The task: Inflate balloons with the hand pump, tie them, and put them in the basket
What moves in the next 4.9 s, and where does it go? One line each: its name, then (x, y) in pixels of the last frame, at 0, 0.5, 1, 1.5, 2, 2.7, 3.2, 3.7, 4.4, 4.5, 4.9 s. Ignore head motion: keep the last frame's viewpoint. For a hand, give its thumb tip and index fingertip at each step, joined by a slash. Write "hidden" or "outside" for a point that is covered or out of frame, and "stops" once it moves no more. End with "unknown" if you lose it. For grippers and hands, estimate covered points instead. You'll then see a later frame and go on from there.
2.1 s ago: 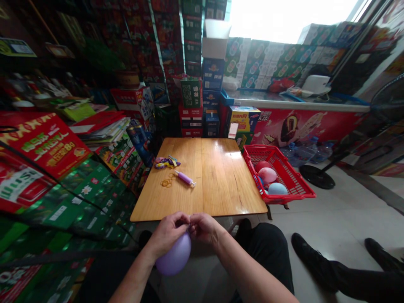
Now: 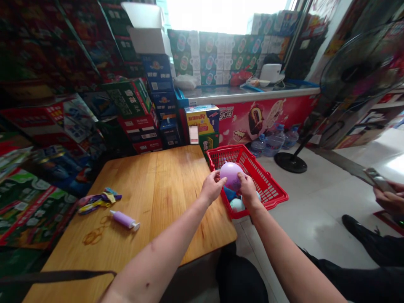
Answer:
left hand: (227, 178)/(223, 172) (215, 185)/(211, 179) outside outside outside outside unknown

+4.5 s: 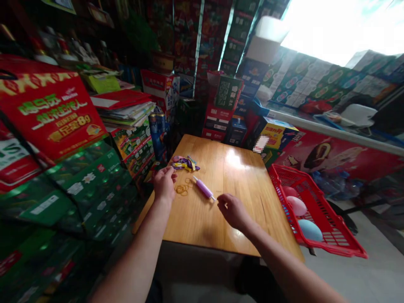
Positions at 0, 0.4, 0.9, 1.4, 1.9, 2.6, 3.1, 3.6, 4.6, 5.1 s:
pale yellow balloon: hidden hidden (189, 170) (211, 189) (214, 189) (191, 174) (188, 173) (192, 176) (201, 178) (203, 178)
purple hand pump: (204, 189) (204, 189) (204, 189) (204, 189) (204, 189) (202, 188) (210, 189) (211, 195) stops
left hand: (173, 168)/(171, 169) (176, 170)/(176, 172) (189, 171)/(194, 177) (211, 183)/(208, 183) (212, 181)/(211, 186) (195, 177)/(195, 175) (194, 177)/(191, 174) (198, 178)/(195, 177) (205, 181)/(201, 179) (206, 181)/(203, 178)
right hand: (219, 204)/(217, 204) (187, 175)/(187, 171) (194, 169)/(195, 168) (215, 195)/(216, 196) (219, 195)/(220, 199) (210, 194)/(212, 187) (219, 194)/(218, 195) (222, 199)/(221, 199) (223, 197)/(220, 201) (223, 195)/(221, 201)

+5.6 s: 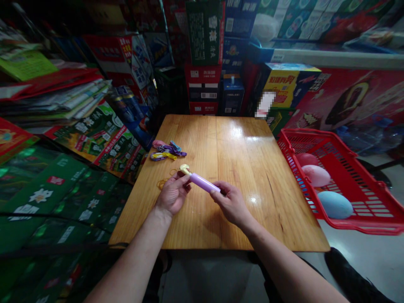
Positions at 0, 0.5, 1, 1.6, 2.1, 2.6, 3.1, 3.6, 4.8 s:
pale yellow balloon: (184, 169) (180, 167) (182, 167) (178, 172) (181, 170) (162, 165) (161, 166) (157, 170) (169, 169)
purple hand pump: (204, 183) (204, 185) (204, 184) (204, 183) (204, 179) (193, 170) (193, 168) (195, 167) (205, 175)
left hand: (190, 175)/(186, 170) (186, 176)/(184, 170) (187, 178)/(186, 171) (187, 181)/(186, 172) (189, 173)/(189, 169) (178, 169)/(178, 163) (183, 168)/(183, 163) (183, 168)/(184, 162) (191, 173)/(192, 167)
right hand: (212, 191)/(209, 191) (213, 191)/(209, 188) (212, 192)/(208, 185) (212, 191)/(209, 182) (213, 187)/(212, 176) (234, 173)/(233, 173) (234, 173)/(235, 172) (237, 171)/(236, 170) (229, 176)/(228, 175)

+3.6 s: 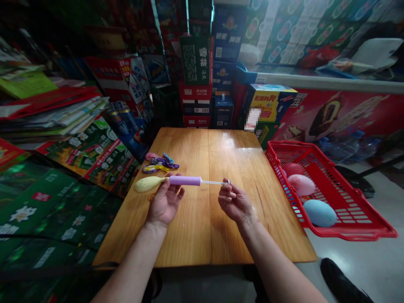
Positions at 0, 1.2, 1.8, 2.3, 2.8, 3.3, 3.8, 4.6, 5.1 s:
pale yellow balloon: (148, 183) (159, 182) (153, 184) (154, 182) (156, 186) (159, 181) (159, 185) (147, 182) (148, 182)
purple hand pump: (185, 180) (195, 187) (193, 184) (192, 185) (195, 186) (194, 187) (194, 188) (185, 183) (186, 184)
left hand: (173, 181)/(174, 176) (182, 186)/(182, 179) (176, 184)/(177, 177) (177, 184)/(179, 178) (180, 185)/(179, 181) (179, 185)/(180, 182) (178, 185)/(180, 180) (172, 182)/(174, 177) (171, 182)/(173, 176)
right hand: (224, 183)/(224, 182) (217, 188)/(216, 187) (220, 186)/(218, 183) (221, 186)/(219, 184) (215, 188)/(215, 186) (215, 189)/(214, 187) (216, 189)/(216, 187) (223, 184)/(222, 183) (219, 186)/(218, 184)

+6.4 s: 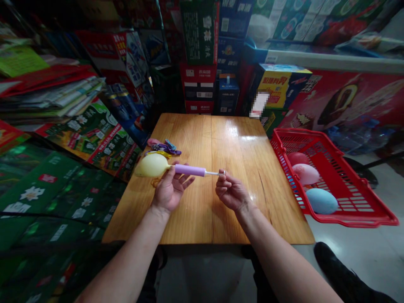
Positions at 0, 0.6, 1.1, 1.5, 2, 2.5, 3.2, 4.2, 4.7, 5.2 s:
pale yellow balloon: (152, 166) (160, 170) (160, 170) (145, 164) (146, 165) (152, 165) (158, 166) (151, 166) (154, 165) (156, 165)
purple hand pump: (190, 170) (197, 175) (199, 174) (187, 168) (185, 168) (190, 170) (196, 175) (192, 171) (197, 174) (195, 174)
left hand: (174, 168)/(177, 163) (182, 172)/(186, 167) (183, 171)/(186, 165) (172, 166)/(176, 160) (172, 166)/(176, 162) (175, 168)/(179, 163) (178, 170)/(182, 165) (176, 168)/(178, 161) (180, 170)/(182, 164) (178, 169)/(182, 164)

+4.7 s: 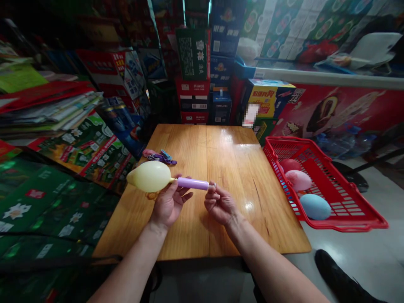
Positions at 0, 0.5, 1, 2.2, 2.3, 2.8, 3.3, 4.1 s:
pale yellow balloon: (150, 176) (151, 177) (154, 178) (153, 177) (148, 177) (147, 175) (140, 174) (149, 179)
purple hand pump: (193, 183) (191, 184) (194, 184) (192, 186) (190, 183) (188, 184) (184, 182) (193, 184)

